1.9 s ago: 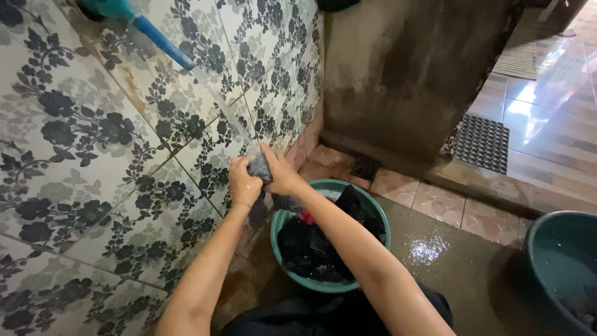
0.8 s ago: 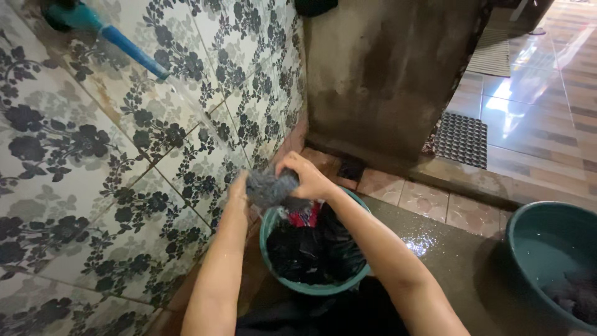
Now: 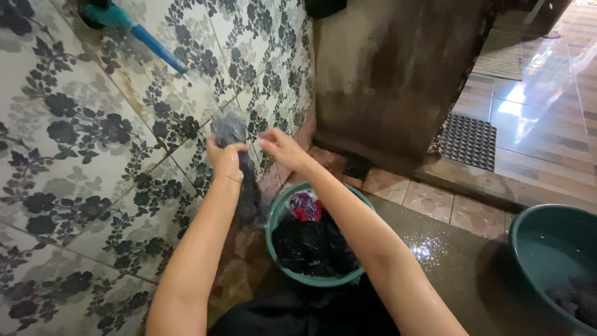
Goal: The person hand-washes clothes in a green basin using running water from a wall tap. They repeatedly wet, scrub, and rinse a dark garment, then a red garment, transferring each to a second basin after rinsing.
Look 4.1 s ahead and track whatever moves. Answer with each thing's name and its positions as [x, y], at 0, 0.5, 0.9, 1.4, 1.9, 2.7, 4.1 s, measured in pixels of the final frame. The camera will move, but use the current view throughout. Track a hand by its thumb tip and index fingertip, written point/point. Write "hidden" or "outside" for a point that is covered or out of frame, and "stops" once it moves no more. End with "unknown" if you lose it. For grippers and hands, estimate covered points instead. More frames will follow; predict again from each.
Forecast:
gray garment: [243, 168] [247, 176] [250, 166] [250, 168] [241, 166] [243, 164] [262, 176]
left hand: [245, 146]/[221, 131] [230, 140]/[220, 130] [232, 131]/[221, 114] [233, 120]/[220, 108] [220, 116]/[207, 103] [221, 118]/[222, 97] [264, 170]/[255, 148]
right hand: [261, 144]/[262, 137] [236, 124]/[238, 120] [243, 113]/[241, 108] [251, 118]/[251, 113] [254, 164]/[260, 157] [250, 165]/[262, 138] [273, 115]/[253, 121]

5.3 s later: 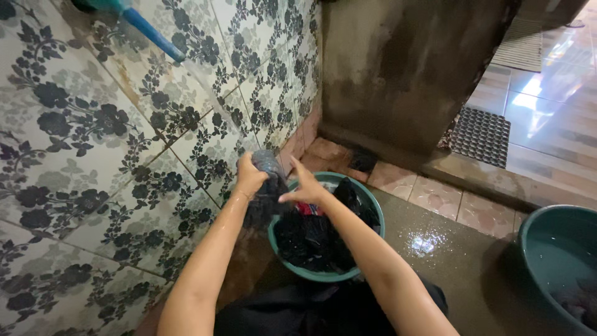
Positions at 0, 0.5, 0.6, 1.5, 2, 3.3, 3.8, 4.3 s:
gray garment: [267, 187] [292, 183] [295, 183] [318, 173] [327, 166] [335, 183] [337, 192] [338, 197]
left hand: [269, 172]/[260, 156] [303, 165]/[286, 147] [313, 167]/[285, 142] [331, 170]/[318, 140] [312, 147]/[285, 126] [353, 165]/[344, 158] [359, 180]/[346, 158] [357, 183]/[340, 166]
right hand: [281, 201]/[295, 158] [284, 183]/[304, 161] [288, 178]/[308, 158] [331, 175]/[298, 179] [367, 161]/[350, 157] [317, 223]/[317, 216] [295, 213]/[291, 203] [300, 221]/[296, 212]

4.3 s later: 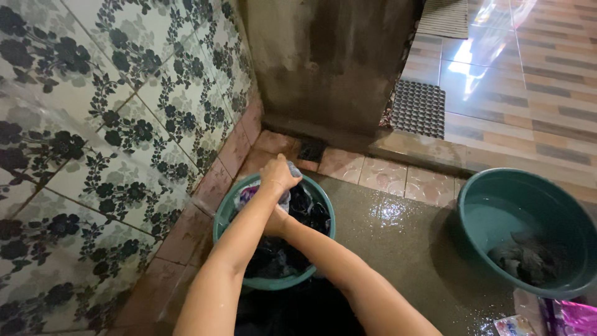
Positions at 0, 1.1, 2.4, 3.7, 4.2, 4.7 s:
gray garment: [285, 194] [354, 200] [514, 231] [514, 226] [510, 238] [510, 238]
left hand: [301, 178]/[282, 161] [314, 156]/[326, 168] [485, 208]/[474, 221] [486, 216]/[483, 221] [470, 221]/[470, 232] [428, 198]/[434, 211]
right hand: [248, 225]/[243, 216] [380, 210]/[381, 193] [543, 232]/[542, 229] [501, 237]/[515, 230] [480, 236]/[480, 233] [433, 207]/[430, 201]

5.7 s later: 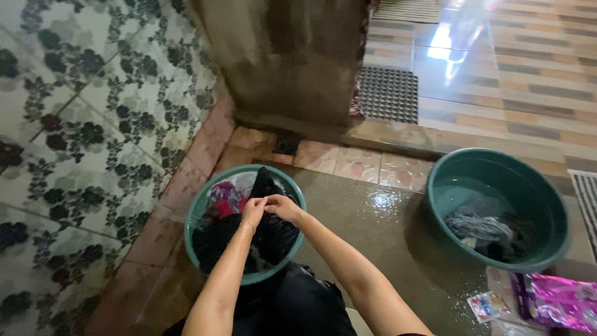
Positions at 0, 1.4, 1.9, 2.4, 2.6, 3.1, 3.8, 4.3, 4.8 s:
red garment with purple print: [226, 200] [226, 201] [231, 202] [221, 214] [211, 217] [168, 223] [131, 210] [170, 209] [176, 228]
left hand: [268, 194]/[266, 197] [239, 214]/[230, 202] [231, 202]/[227, 205] [209, 211]/[213, 210] [196, 203]/[204, 203] [145, 192]/[155, 192] [51, 155]/[74, 152] [134, 163]/[149, 164] [168, 190]/[161, 178]
right hand: [262, 207]/[258, 201] [261, 249]/[250, 229] [262, 250]/[251, 230] [243, 240]/[241, 225] [220, 235]/[223, 218] [178, 233]/[171, 190] [155, 188]/[158, 174] [166, 160]/[169, 146] [138, 188]/[129, 166]

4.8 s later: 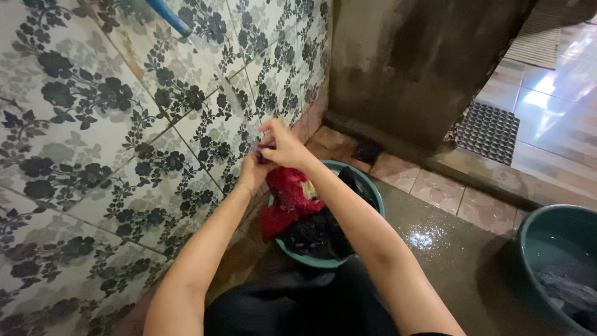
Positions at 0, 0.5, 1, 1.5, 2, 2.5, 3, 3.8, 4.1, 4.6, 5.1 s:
red garment with purple print: [287, 194] [265, 180] [277, 178] [278, 178] [272, 175] [266, 172] [264, 174] [248, 165] [254, 160] [260, 163] [265, 163]
left hand: [278, 161]/[275, 149] [234, 127]/[230, 122] [244, 185]/[253, 146] [264, 144]/[254, 143] [237, 134]/[242, 137] [219, 110]/[225, 114] [229, 123]/[232, 126] [219, 96]/[227, 94] [225, 98]/[231, 92] [235, 111]/[235, 104] [232, 111]/[230, 104]
right hand: [265, 151]/[264, 132] [271, 172]/[270, 161] [264, 126]/[258, 121] [264, 126]/[257, 122] [274, 124]/[265, 118] [264, 148]/[260, 131] [255, 117]/[251, 121] [255, 132]/[265, 121] [257, 171]/[266, 160] [277, 155]/[297, 136] [290, 150]/[307, 134]

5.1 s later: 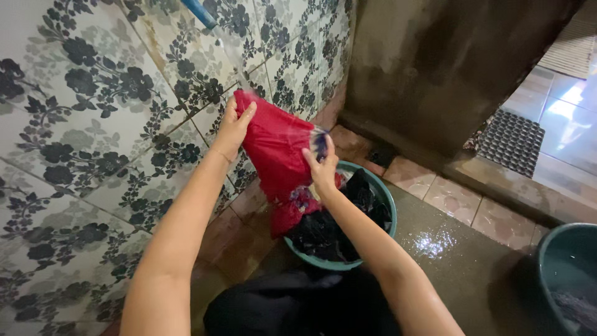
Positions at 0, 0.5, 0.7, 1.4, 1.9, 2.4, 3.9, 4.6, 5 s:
red garment with purple print: [282, 161] [271, 168] [273, 170] [287, 162] [279, 165] [292, 160] [300, 161] [291, 174] [300, 170]
left hand: [254, 106]/[252, 99] [261, 105]/[260, 97] [264, 104]/[268, 109] [267, 125]/[269, 123] [255, 108]/[254, 112] [268, 128]/[281, 128] [275, 137]/[281, 136] [277, 136]/[277, 137] [284, 160]/[273, 153]
right hand: [307, 149]/[326, 134] [304, 192]/[301, 179] [292, 171]/[293, 155] [281, 103]/[276, 99] [265, 134]/[268, 123] [288, 84]/[280, 89] [310, 92]/[309, 84] [299, 138]/[298, 136] [318, 120]/[310, 120]

